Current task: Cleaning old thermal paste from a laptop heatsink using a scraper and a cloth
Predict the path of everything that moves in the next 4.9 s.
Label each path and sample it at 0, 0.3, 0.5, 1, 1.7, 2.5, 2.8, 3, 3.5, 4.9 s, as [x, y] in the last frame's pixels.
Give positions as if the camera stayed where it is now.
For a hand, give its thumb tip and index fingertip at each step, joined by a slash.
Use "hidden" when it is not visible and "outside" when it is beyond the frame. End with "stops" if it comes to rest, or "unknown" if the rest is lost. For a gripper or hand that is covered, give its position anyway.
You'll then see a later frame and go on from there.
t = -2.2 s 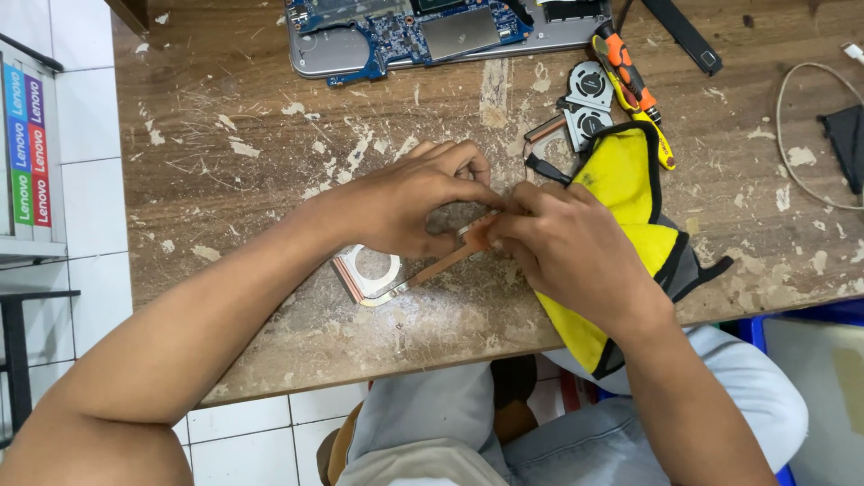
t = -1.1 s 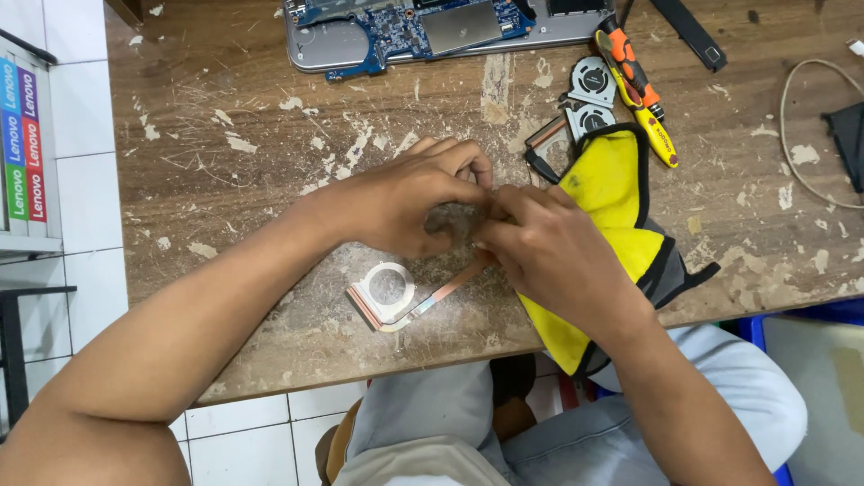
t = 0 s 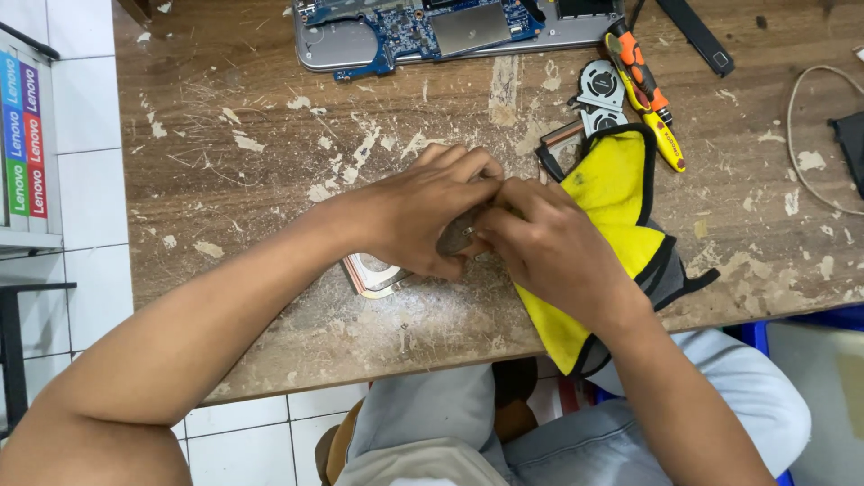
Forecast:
yellow and grey cloth: [610, 248] [625, 246] [619, 246] [624, 251] [616, 252] [614, 254] [617, 256] [611, 255] [614, 254] [636, 268]
right hand: [492, 231]/[487, 234] [502, 244]/[491, 244] [506, 241]/[488, 241] [512, 247]/[487, 245] [500, 238]/[485, 240] [494, 248]/[480, 245] [502, 252]/[484, 250] [493, 240]/[477, 239] [494, 233]/[489, 237] [538, 229]/[525, 232]

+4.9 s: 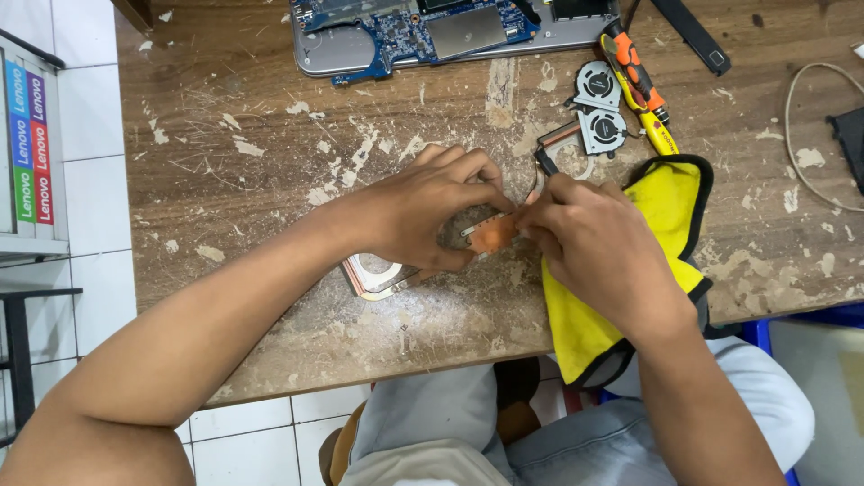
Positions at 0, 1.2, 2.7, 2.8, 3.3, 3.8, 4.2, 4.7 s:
yellow and grey cloth: [635, 267] [629, 255] [622, 250] [620, 250] [634, 250] [620, 248] [629, 247] [622, 248]
right hand: [536, 230]/[523, 233] [518, 226]/[509, 226] [511, 241]/[488, 241] [516, 247]/[492, 245] [543, 228]/[528, 228] [509, 258]/[492, 252] [521, 235]/[502, 235] [518, 257]/[486, 250]

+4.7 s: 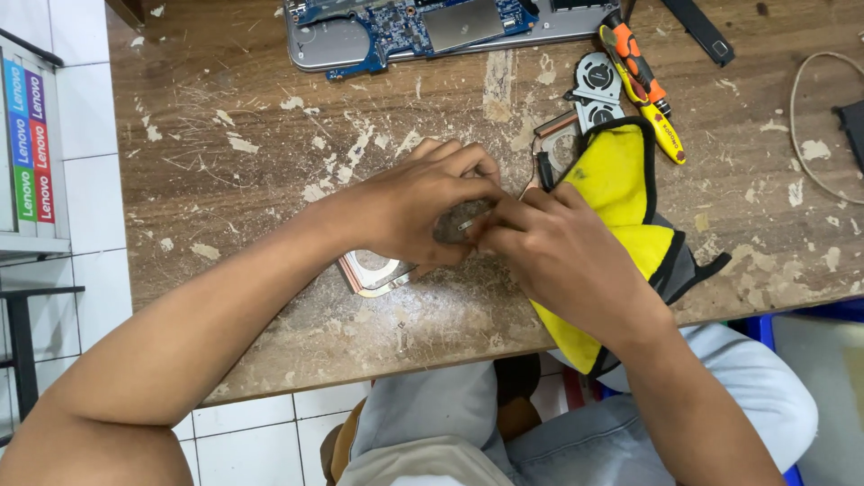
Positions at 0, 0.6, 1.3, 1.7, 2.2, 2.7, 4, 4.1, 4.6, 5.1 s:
right hand: [517, 254]/[485, 247] [515, 255]/[480, 248] [494, 251]/[479, 243] [496, 239]/[483, 235] [502, 251]/[487, 250] [502, 246]/[480, 244] [499, 250]/[479, 246] [499, 243]/[481, 243] [495, 241]/[477, 239] [505, 233]/[486, 233]

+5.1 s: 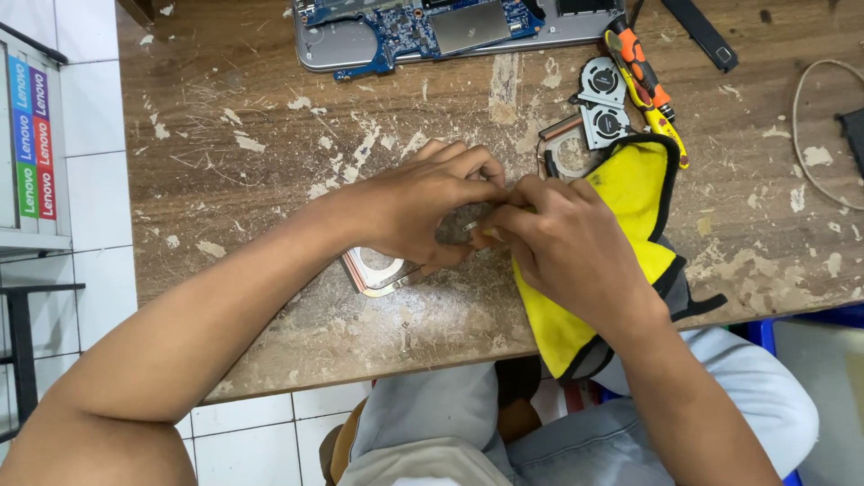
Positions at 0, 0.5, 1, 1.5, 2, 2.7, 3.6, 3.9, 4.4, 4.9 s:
yellow and grey cloth: [620, 252] [625, 253] [637, 245] [620, 236] [623, 238] [638, 237] [624, 236] [621, 236] [610, 237] [611, 238]
left hand: [463, 260]/[502, 215] [463, 264]/[503, 216] [468, 261]/[512, 210] [461, 261]/[495, 221] [462, 262]/[496, 226] [464, 265]/[507, 204] [466, 261]/[490, 213] [462, 261]/[472, 224] [462, 260]/[486, 214] [457, 259]/[459, 221]
right hand: [509, 233]/[490, 233] [540, 222]/[511, 219] [561, 229]/[520, 219] [515, 240]/[480, 241] [522, 234]/[496, 233] [544, 212]/[517, 211] [518, 235]/[494, 235] [510, 229]/[491, 230] [504, 236]/[483, 233] [497, 239]/[480, 235]

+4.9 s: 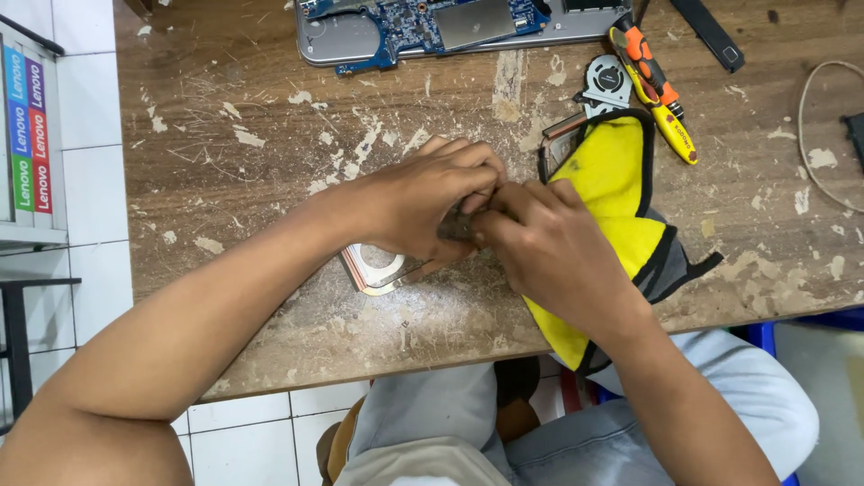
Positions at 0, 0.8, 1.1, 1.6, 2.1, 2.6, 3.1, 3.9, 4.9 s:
yellow and grey cloth: [616, 238] [622, 242] [627, 242] [625, 243] [636, 246] stops
left hand: [459, 257]/[462, 219] [462, 258]/[464, 218] [461, 258]/[463, 218] [465, 258]/[464, 219] [462, 258]/[463, 220] [461, 259]/[459, 221] [463, 259]/[479, 233] [464, 262]/[490, 243] [462, 262]/[478, 248]
right hand: [501, 238]/[483, 233] [512, 233]/[491, 235] [518, 249]/[497, 249] [514, 236]/[491, 237] [527, 230]/[512, 233] [528, 226]/[511, 228] [523, 222]/[510, 227] stops

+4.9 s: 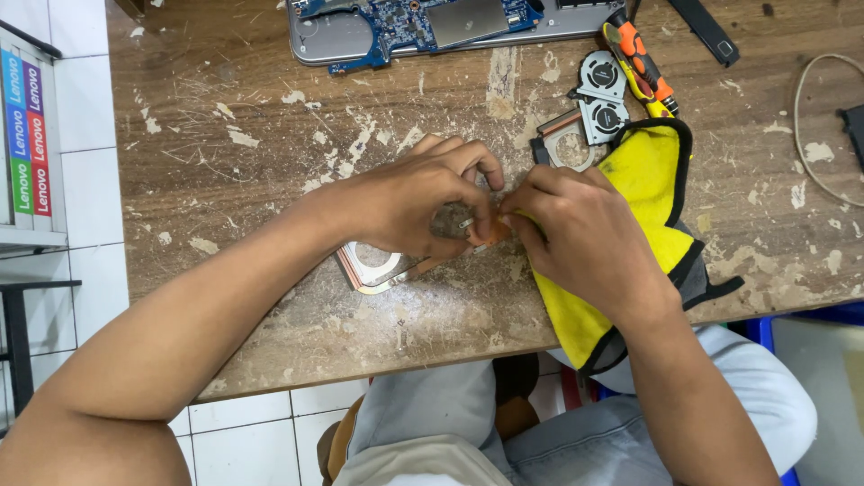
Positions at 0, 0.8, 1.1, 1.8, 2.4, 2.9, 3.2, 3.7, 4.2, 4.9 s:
left hand: [458, 261]/[474, 246] [460, 262]/[493, 235] [458, 262]/[493, 234] [456, 264]/[476, 244] [452, 262]/[463, 246] [434, 255]/[449, 253] [436, 256]/[443, 257] [439, 257]/[462, 252] [439, 253]/[464, 253] [441, 247]/[458, 250]

